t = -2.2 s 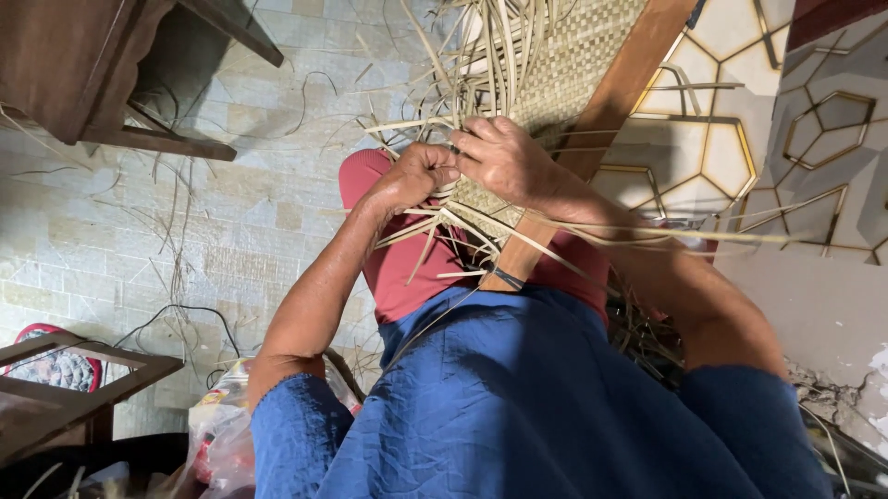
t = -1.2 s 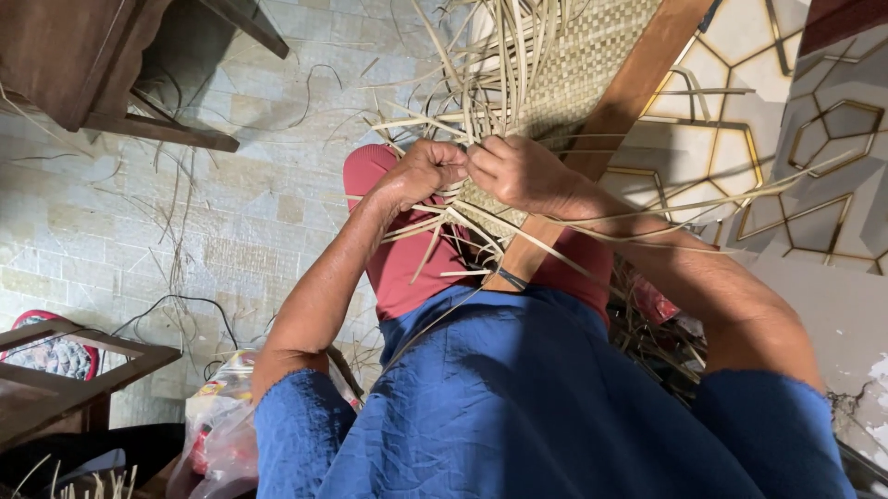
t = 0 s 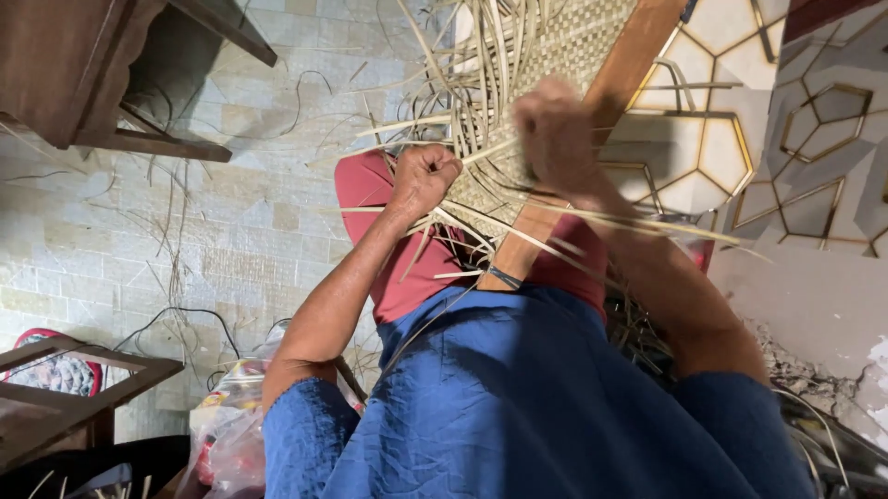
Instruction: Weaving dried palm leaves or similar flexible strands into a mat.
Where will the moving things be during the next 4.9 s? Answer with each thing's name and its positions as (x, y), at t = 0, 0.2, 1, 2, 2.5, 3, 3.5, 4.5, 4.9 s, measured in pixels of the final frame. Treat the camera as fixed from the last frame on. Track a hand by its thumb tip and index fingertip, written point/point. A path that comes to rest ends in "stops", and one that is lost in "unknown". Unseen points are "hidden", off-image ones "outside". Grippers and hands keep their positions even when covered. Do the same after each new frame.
woven palm leaf mat with loose strands: (524, 91) (530, 95) (530, 95) (532, 97) (543, 85) (534, 94) stops
left hand: (459, 163)/(445, 176) (457, 167)/(461, 174) (461, 164)/(461, 172) (465, 161)/(458, 177) (475, 165)/(462, 176) (469, 161)/(466, 173) (477, 155)/(463, 170) (482, 156)/(474, 168) (489, 157)/(480, 160)
right hand: (521, 111)/(518, 132) (463, 153)/(459, 139) (478, 186)/(469, 168) (486, 180)/(480, 174) (474, 121)/(469, 127) (480, 164)/(482, 154) (494, 178)/(494, 175) (486, 154)/(490, 149) (508, 153)/(490, 137)

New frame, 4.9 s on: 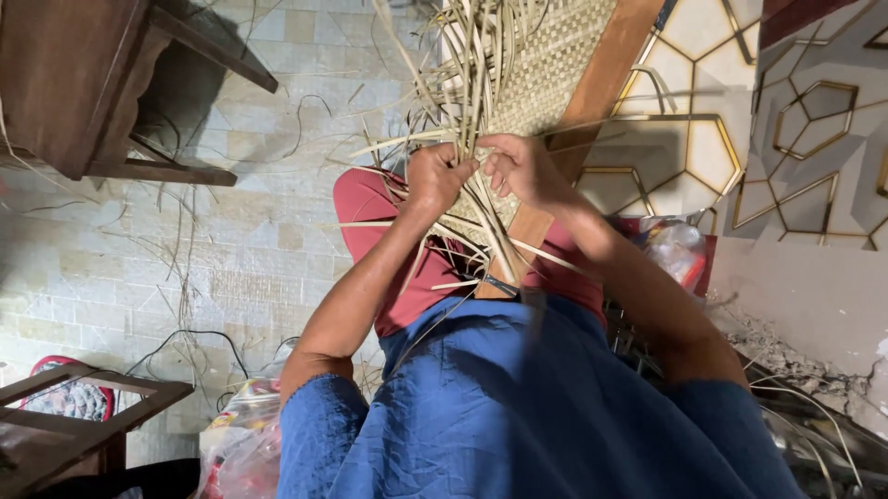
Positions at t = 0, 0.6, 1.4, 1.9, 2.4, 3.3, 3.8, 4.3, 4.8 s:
left hand: (479, 165)/(470, 169) (481, 154)/(461, 169) (444, 178)/(447, 168) (450, 174)/(450, 171) (456, 178)/(454, 174) (456, 180)/(456, 177) (458, 177)/(457, 177) (449, 166)/(436, 180) (450, 171)/(452, 177)
right hand: (496, 161)/(479, 146) (440, 178)/(444, 179) (486, 121)/(469, 123) (451, 165)/(443, 164) (448, 149)/(445, 146) (457, 166)/(469, 175) (469, 170)/(478, 174) (532, 85)/(550, 75) (449, 166)/(449, 155)

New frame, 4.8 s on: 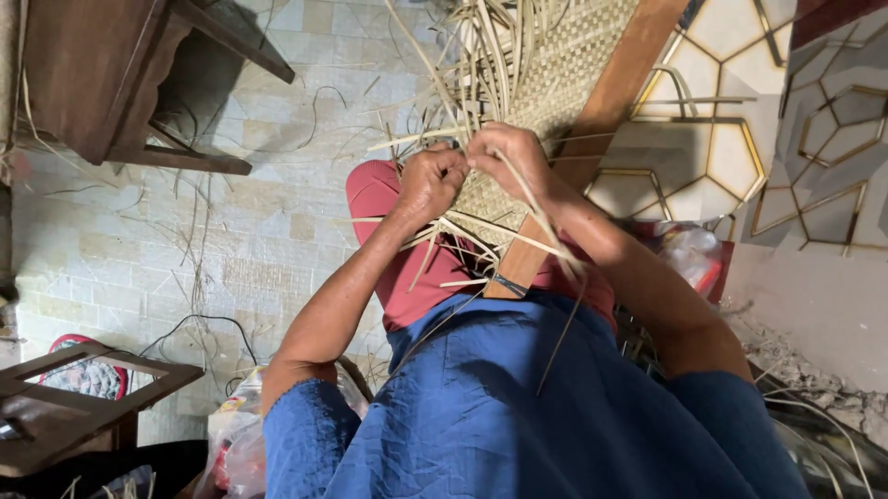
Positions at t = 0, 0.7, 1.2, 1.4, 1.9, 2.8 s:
left hand: (463, 168)/(465, 175) (469, 165)/(463, 178) (465, 168)/(466, 177) (467, 158)/(464, 174) (480, 162)/(452, 172) (485, 152)/(481, 165)
right hand: (463, 164)/(463, 152) (474, 114)/(476, 124) (468, 161)/(481, 154) (477, 170)/(478, 171) (471, 114)/(470, 112) (487, 161)/(486, 161)

